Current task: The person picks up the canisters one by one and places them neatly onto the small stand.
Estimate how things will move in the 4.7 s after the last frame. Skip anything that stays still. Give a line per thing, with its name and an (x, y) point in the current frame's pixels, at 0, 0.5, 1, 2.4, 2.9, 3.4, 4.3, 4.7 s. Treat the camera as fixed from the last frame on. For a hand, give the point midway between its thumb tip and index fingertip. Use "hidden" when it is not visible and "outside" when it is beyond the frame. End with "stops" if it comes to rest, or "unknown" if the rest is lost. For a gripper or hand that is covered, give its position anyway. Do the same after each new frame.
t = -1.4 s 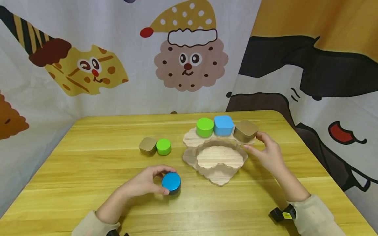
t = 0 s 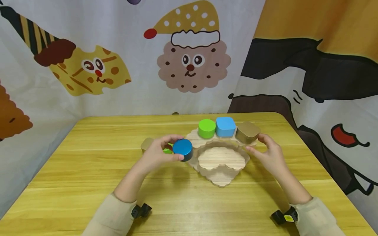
dark blue round canister: (183, 149) (187, 136) (190, 134) stops
left hand: (185, 148) (188, 133) (192, 130) (192, 131) (178, 128) (163, 131) (147, 138) (148, 143)

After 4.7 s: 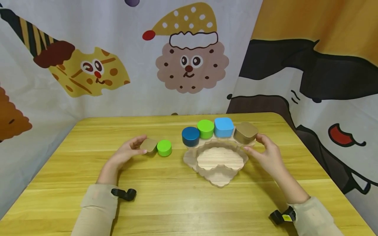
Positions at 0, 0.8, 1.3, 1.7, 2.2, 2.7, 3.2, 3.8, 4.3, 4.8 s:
gold square canister: (149, 147) (149, 147) (147, 144) (147, 140) (150, 138) (153, 134) (158, 134) (174, 142) (192, 151) (209, 158)
left hand: (147, 143) (150, 144) (147, 141) (147, 136) (151, 133) (154, 130) (159, 129) (177, 137) (195, 146) (214, 154)

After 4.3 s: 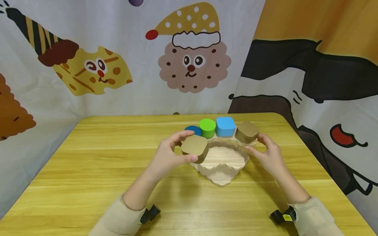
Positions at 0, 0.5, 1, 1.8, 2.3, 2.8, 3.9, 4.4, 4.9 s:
gold square canister: (195, 149) (212, 156) (225, 157) (230, 154) (232, 154) (234, 154) stops
left hand: (197, 145) (215, 153) (229, 155) (234, 150) (235, 150) (237, 150) (239, 151) (239, 151) (241, 147)

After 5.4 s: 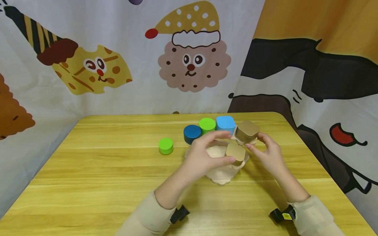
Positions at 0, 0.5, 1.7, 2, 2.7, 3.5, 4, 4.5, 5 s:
left hand: (236, 146) (214, 144) (173, 124) (168, 124) (164, 131) (166, 142) (167, 143) (167, 143) (168, 139)

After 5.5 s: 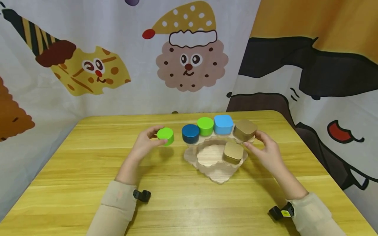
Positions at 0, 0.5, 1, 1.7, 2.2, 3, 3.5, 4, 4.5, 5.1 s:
green round canister: (165, 136) (166, 132) (170, 132) (189, 142) (201, 149) (207, 154) (209, 156) (211, 156) stops
left hand: (167, 134) (166, 129) (169, 128) (191, 139) (203, 146) (210, 151) (212, 153) (214, 153) stops

